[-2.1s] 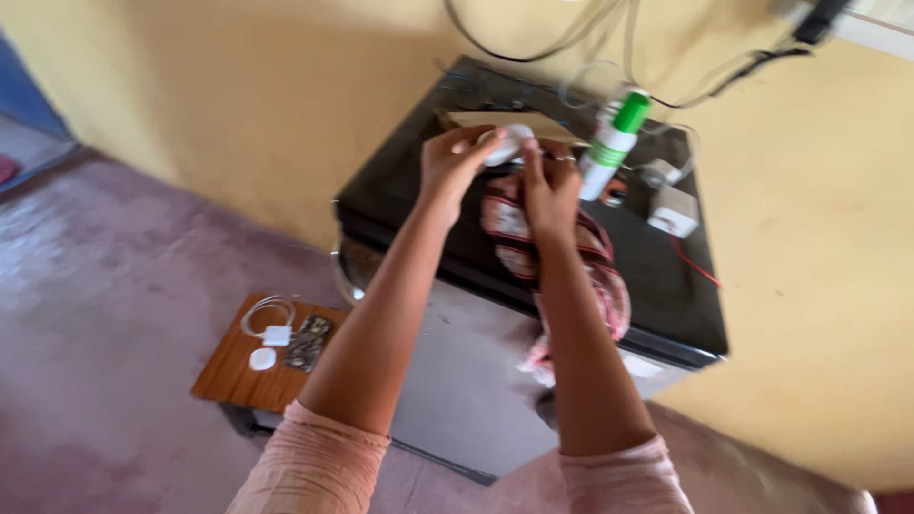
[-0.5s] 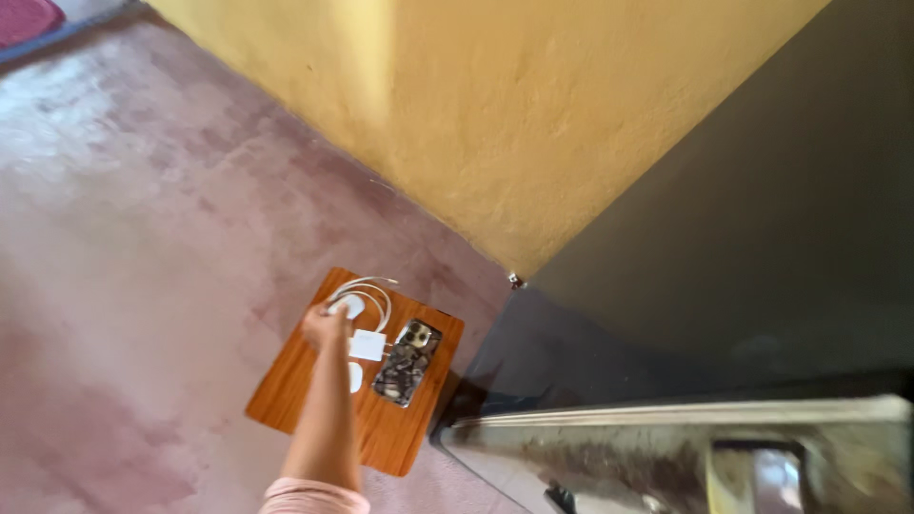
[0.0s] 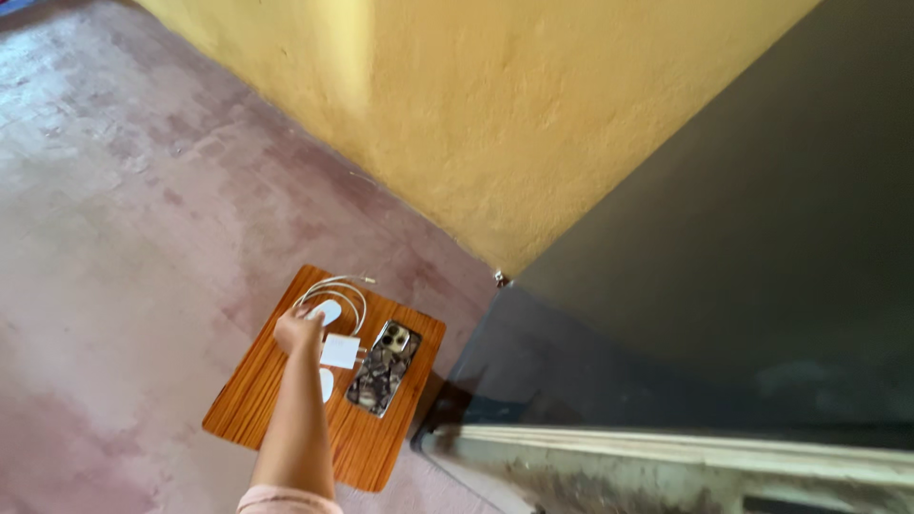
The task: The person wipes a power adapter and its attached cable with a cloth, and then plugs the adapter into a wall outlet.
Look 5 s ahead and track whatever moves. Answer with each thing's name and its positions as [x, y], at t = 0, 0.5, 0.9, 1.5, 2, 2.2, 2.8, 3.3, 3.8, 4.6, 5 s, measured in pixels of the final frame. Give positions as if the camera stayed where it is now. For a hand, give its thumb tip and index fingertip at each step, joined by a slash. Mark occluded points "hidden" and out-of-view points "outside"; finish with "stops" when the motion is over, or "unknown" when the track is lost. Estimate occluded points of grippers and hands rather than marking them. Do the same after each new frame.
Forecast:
left hand: [319, 312]/[309, 308] [382, 185]/[379, 178] outside outside outside outside unknown

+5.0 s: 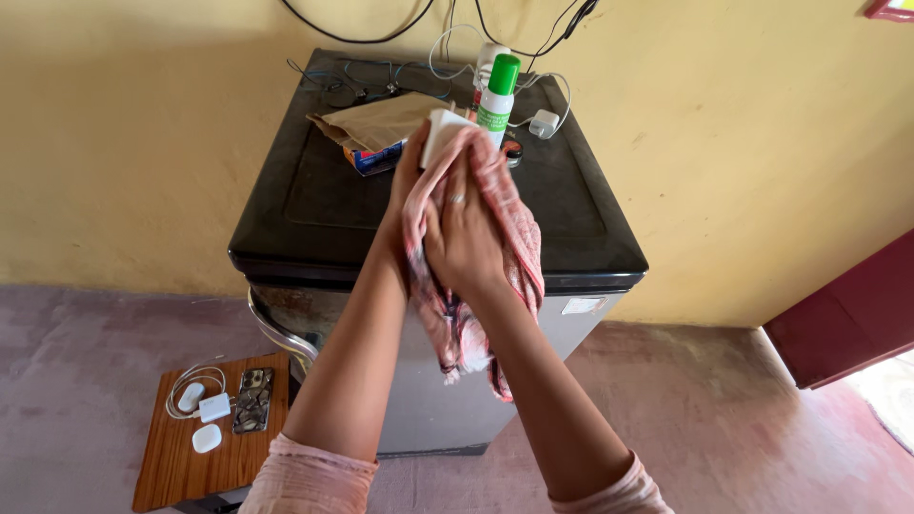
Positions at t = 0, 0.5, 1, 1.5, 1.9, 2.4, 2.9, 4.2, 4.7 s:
pink striped cloth: [483, 257] [472, 257] [461, 250] [454, 290] [459, 274] [467, 272] [461, 277] [476, 280] [481, 270]
large white adapter with red cable: [446, 134] [449, 141] [433, 139] [419, 138] [426, 128] [430, 136] [411, 130] [455, 163] [461, 169]
left hand: [428, 141]/[461, 129] [412, 141]/[446, 134] [422, 139]/[452, 142] [386, 128]/[429, 135] [410, 133]/[448, 135] [405, 124]/[449, 128] [376, 122]/[421, 125] [447, 134]/[441, 139] [449, 137]/[454, 152]
right hand: [424, 200]/[464, 146] [415, 248]/[413, 169] [417, 168]/[481, 117] [441, 214]/[445, 186] [434, 159]/[452, 112] [444, 166]/[465, 117] [427, 193]/[408, 160] [482, 166]/[477, 146] [539, 154]/[514, 136]

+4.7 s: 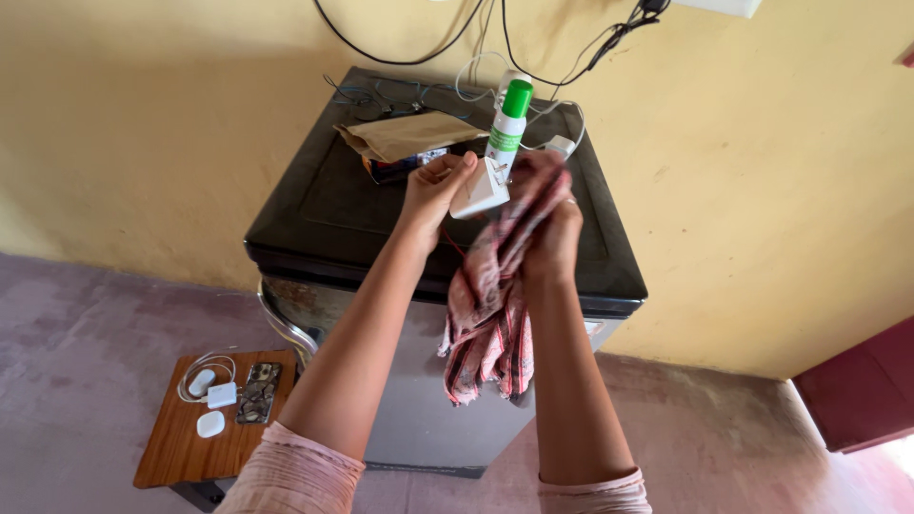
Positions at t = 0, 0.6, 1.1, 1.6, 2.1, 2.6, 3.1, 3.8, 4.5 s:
large white adapter with red cable: [480, 187] [475, 196] [473, 191] [473, 184] [468, 178] [480, 180] [470, 166] [471, 152] [398, 127]
left hand: [472, 158]/[476, 172] [484, 173]/[481, 174] [479, 164]/[478, 170] [468, 159]/[471, 166] [493, 182]/[485, 156] [496, 197]/[488, 165] [464, 154]/[472, 152] [447, 144]/[460, 131] [363, 135]/[392, 116]
right hand: [556, 179]/[534, 161] [517, 180]/[519, 181] [513, 184]/[506, 169] [546, 178]/[532, 178] [505, 187]/[504, 182] [557, 182]/[550, 186] [472, 206]/[481, 178] [477, 184]/[469, 183] [475, 191]/[468, 202]

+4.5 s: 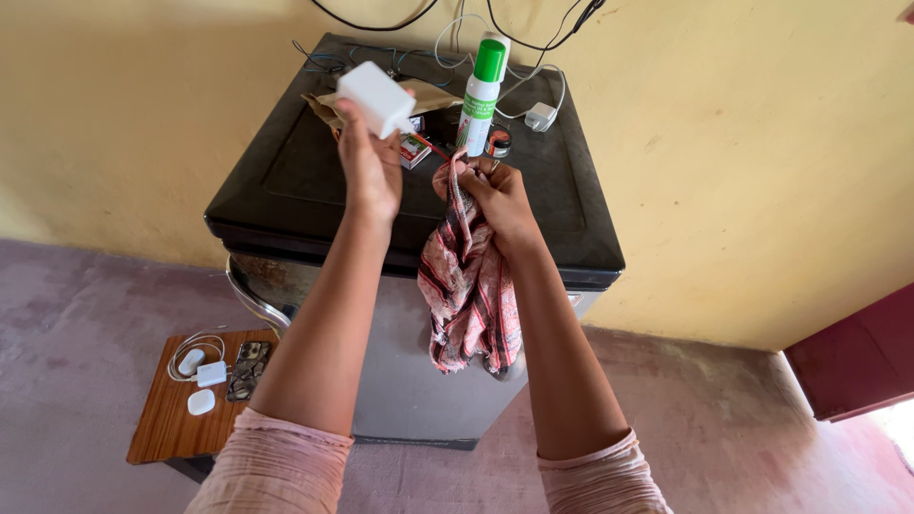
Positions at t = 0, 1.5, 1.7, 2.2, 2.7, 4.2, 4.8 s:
large white adapter with red cable: [376, 99] [461, 129] [450, 122] [441, 125] [454, 129] [451, 153] [422, 129]
left hand: [338, 108]/[370, 87] [429, 115]/[461, 124] [421, 115]/[455, 125] [416, 116]/[434, 104] [427, 116]/[456, 112] [437, 126]/[465, 127] [386, 111]/[430, 116]
right hand: [459, 167]/[452, 178] [487, 163]/[479, 169] [481, 161]/[470, 168] [505, 154]/[485, 161] [497, 152]/[490, 152] [465, 155]/[457, 152] [473, 161]/[463, 164]

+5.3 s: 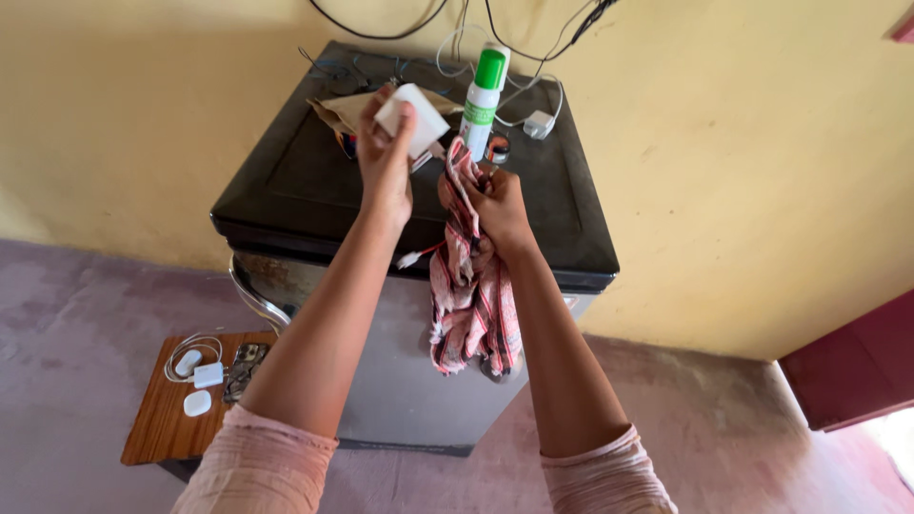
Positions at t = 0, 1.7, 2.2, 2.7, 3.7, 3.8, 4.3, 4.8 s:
pink striped cloth: [470, 268] [357, 261] [332, 227] [305, 189] [407, 261] [452, 262] [566, 261] [578, 268]
large white adapter with red cable: [414, 120] [180, 326] [195, 451] [186, 428] hidden hidden [194, 407] [194, 407]
left hand: [408, 109]/[386, 92] [198, 337]/[157, 322] [207, 449]/[175, 441] [180, 427]/[152, 407] [407, 163]/[422, 141] [452, 172]/[469, 148] [546, 147]/[535, 131] [548, 124]/[538, 108]
right hand: [457, 176]/[456, 186] [345, 164]/[361, 165] unknown

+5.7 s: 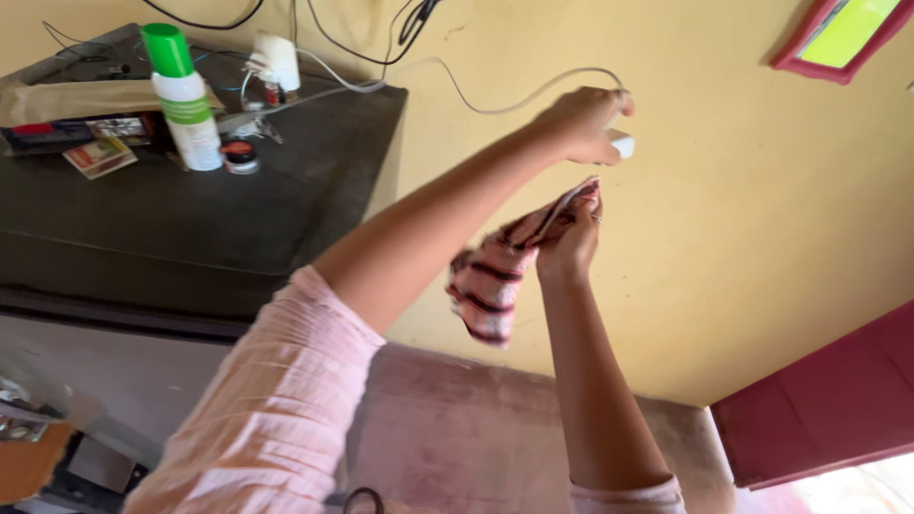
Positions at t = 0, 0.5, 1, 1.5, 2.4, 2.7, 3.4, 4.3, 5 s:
pink striped cloth: [503, 264] [590, 347] [619, 352] [549, 298] [518, 281] [544, 277] [496, 290] [515, 302] [501, 311]
small white adapter with white cable: [620, 144] [772, 292] [841, 297] [535, 188] [540, 203] [550, 202] [572, 217] [527, 214] [488, 214]
left hand: [606, 163]/[624, 112] [761, 300]/[783, 265] [823, 292]/[849, 281] [537, 171]/[523, 179] [531, 186]/[525, 201] [525, 193]/[535, 200] [568, 226]/[562, 224] [507, 215]/[520, 217] [460, 199]/[484, 214]
right hand: [592, 202]/[585, 182] [673, 257]/[660, 245] [705, 299]/[688, 278] [599, 222]/[583, 219] [554, 190]/[552, 183] [610, 211]/[589, 198] [596, 213]/[559, 225] [545, 203]/[536, 199] [523, 209]/[524, 226]

